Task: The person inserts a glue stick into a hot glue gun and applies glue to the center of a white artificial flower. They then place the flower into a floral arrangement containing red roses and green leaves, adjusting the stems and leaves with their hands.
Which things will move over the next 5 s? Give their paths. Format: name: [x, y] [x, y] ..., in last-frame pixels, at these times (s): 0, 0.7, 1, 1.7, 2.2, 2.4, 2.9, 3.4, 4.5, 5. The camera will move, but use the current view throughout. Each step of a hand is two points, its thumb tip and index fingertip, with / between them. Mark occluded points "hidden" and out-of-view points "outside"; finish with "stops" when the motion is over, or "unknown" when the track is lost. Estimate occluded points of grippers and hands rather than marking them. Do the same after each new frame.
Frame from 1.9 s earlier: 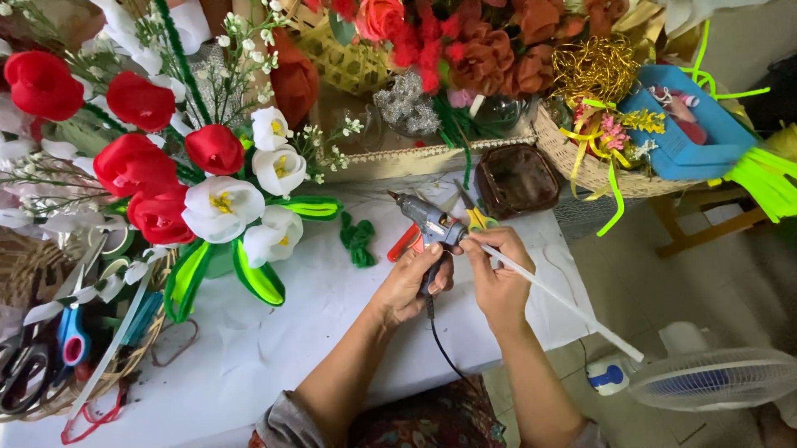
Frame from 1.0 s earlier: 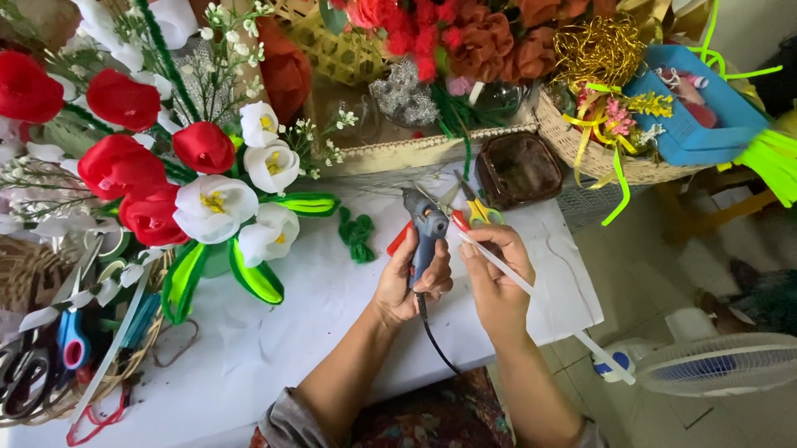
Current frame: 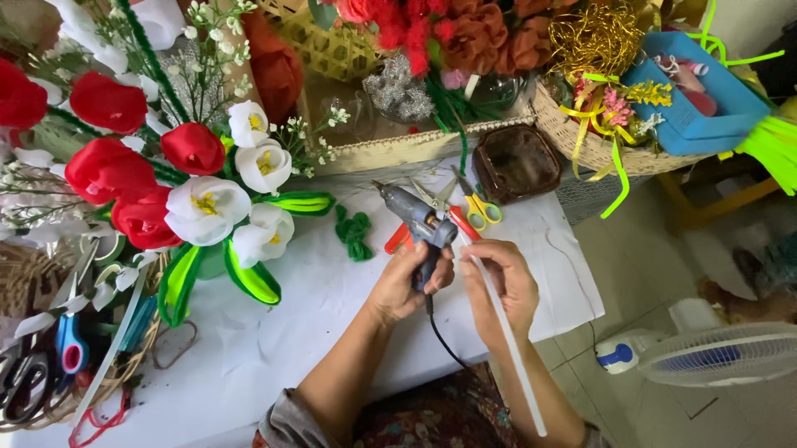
gray hot glue gun: [421, 221] [436, 225] [429, 226] [458, 252] [458, 243] [467, 250] [460, 252] [464, 257] [444, 236] [486, 231]
long translucent glue stick: [509, 339] [523, 327] [500, 308] [432, 273] [434, 323] hidden hidden hidden [395, 249] [395, 249]
left hand: [422, 240]/[451, 250] [447, 250]/[456, 270] [429, 245]/[445, 272] [462, 286]/[456, 310] [472, 302]/[470, 300] [477, 308]/[475, 307] [477, 312]/[466, 319] [472, 319]/[468, 325] [463, 283]/[462, 292] [472, 298]/[480, 293]
right hand: [465, 260]/[470, 251] [488, 257]/[495, 240] [476, 247]/[472, 225] [440, 248]/[429, 213] [417, 260]/[412, 228] [413, 264]/[407, 235] [408, 253]/[398, 234] [412, 236]/[402, 217] [466, 300]/[467, 275] [490, 254]/[473, 277]

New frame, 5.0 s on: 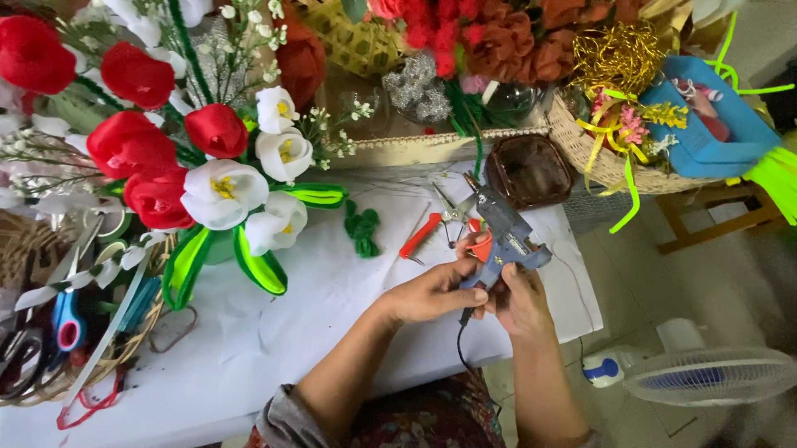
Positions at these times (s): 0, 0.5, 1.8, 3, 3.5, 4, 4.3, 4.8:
gray hot glue gun: [504, 233] [512, 228] [583, 261] [580, 266] [533, 252] [353, 226] [318, 210] [322, 202]
left hand: [486, 298]/[493, 294] [490, 308]/[502, 293] [499, 299]/[504, 286] [501, 301]/[501, 292] [479, 296]/[482, 290] [345, 319]/[344, 314] [259, 278]/[245, 259] [242, 248]/[221, 223]
right hand: [507, 256]/[487, 278] [503, 265]/[485, 266] [587, 313]/[545, 292] [579, 319]/[541, 298] [527, 299]/[499, 283] [351, 272]/[357, 263] [314, 252]/[335, 256] [310, 239]/[331, 241]

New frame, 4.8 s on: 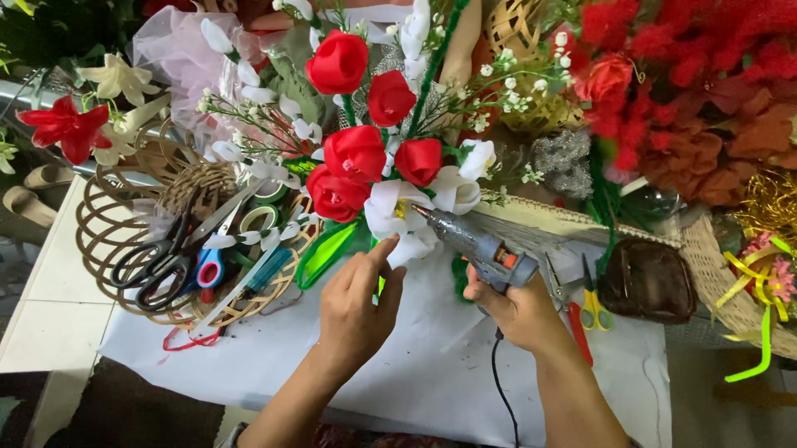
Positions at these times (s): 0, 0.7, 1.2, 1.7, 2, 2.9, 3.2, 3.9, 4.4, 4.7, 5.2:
gray hot glue gun: [479, 250] [467, 244] [463, 241] [468, 245] [468, 243] [458, 244] [462, 245] [539, 285] [535, 282] [490, 277] [473, 263]
right hand: [460, 281]/[469, 286] [456, 276]/[460, 275] [452, 274]/[459, 280] [459, 277]/[465, 288] [458, 277]/[464, 286] [450, 282]/[456, 285] [454, 285]/[460, 287] [534, 317]/[512, 308] [529, 309]/[505, 303] [487, 306]/[474, 302] [462, 291]/[466, 289]

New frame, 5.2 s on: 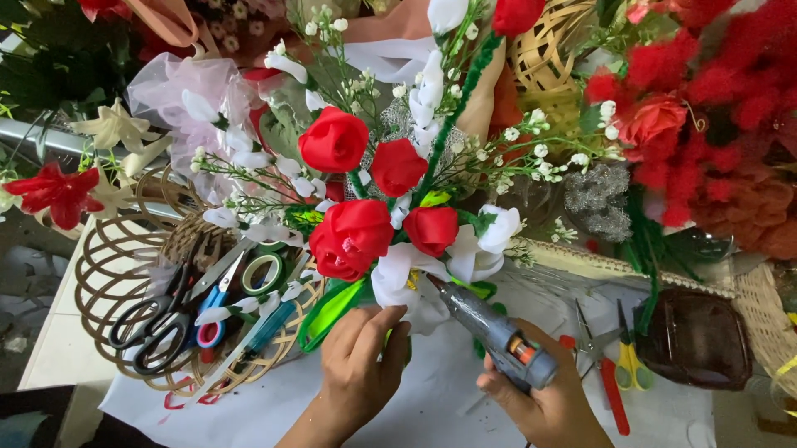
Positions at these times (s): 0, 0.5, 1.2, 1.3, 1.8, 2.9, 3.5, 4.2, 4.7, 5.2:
gray hot glue gun: [493, 331] [487, 323] [492, 321] [493, 322] [503, 322] [595, 443] [747, 422] [745, 353] [749, 354] [660, 392]
left hand: [402, 322]/[400, 311] [400, 323]/[399, 312] [398, 323]/[399, 313] [399, 324]/[398, 312] [399, 323]/[400, 315] [421, 399]/[423, 385] [425, 430]/[429, 414] [428, 433]/[433, 417] [423, 432]/[426, 413] [418, 434]/[420, 415]
right hand: [480, 369]/[485, 358] [472, 362]/[481, 354] [481, 357]/[476, 358] [480, 358]/[475, 358] [495, 357]/[486, 361] outside [711, 422]/[693, 441] [714, 351]/[739, 386] [719, 356]/[756, 398] [644, 424]/[643, 399]

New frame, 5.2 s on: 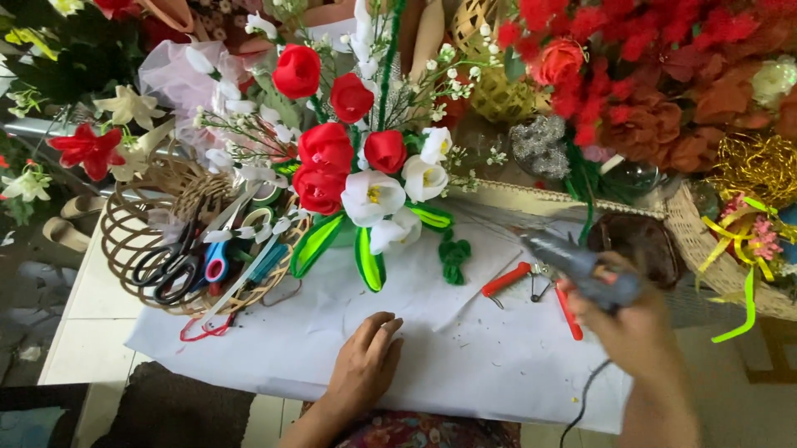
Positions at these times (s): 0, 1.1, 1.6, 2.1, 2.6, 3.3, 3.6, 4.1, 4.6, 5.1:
gray hot glue gun: [580, 268] [714, 310] [641, 259] [635, 261] [635, 263] [640, 270] stops
left hand: [398, 338]/[398, 322] [414, 353]/[423, 335] [409, 344]/[413, 324] [409, 346]/[412, 330] [443, 307]/[447, 279] [405, 334]/[403, 310] [341, 317]/[326, 289] [338, 289]/[314, 261] [338, 266]/[330, 263] [336, 265]/[330, 271]
right hand: [574, 298]/[573, 282] [680, 321]/[720, 306] [624, 273]/[659, 284] [620, 274]/[654, 279] [620, 279]/[650, 274] [489, 320]/[485, 298] [409, 299]/[410, 267] [388, 265]/[406, 228] [383, 239]/[400, 204] [382, 244]/[400, 209]

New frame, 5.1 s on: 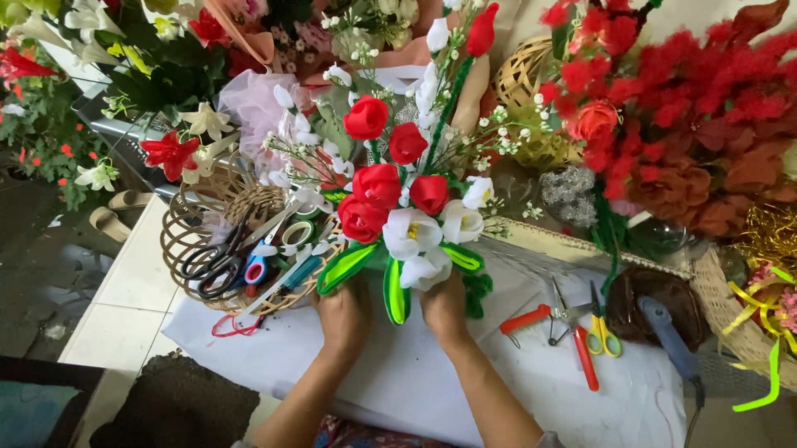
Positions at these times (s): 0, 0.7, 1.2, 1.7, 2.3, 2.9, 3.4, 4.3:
red and white flower arrangement: [407, 213] [423, 200] [407, 43] outside outside outside outside outside
left hand: [362, 283]/[356, 288] [361, 274]/[346, 276] [341, 171]/[327, 169] [335, 96]/[320, 96] [325, 93]/[312, 92] [322, 107]/[305, 102] [332, 98]/[301, 86] [331, 109]/[292, 86]
right hand: [410, 268]/[430, 238] [433, 271]/[457, 245] [422, 163]/[447, 146] [404, 76]/[428, 61] [382, 76]/[406, 63] [369, 84]/[395, 66] [377, 88]/[396, 76] [412, 152]/[423, 118]

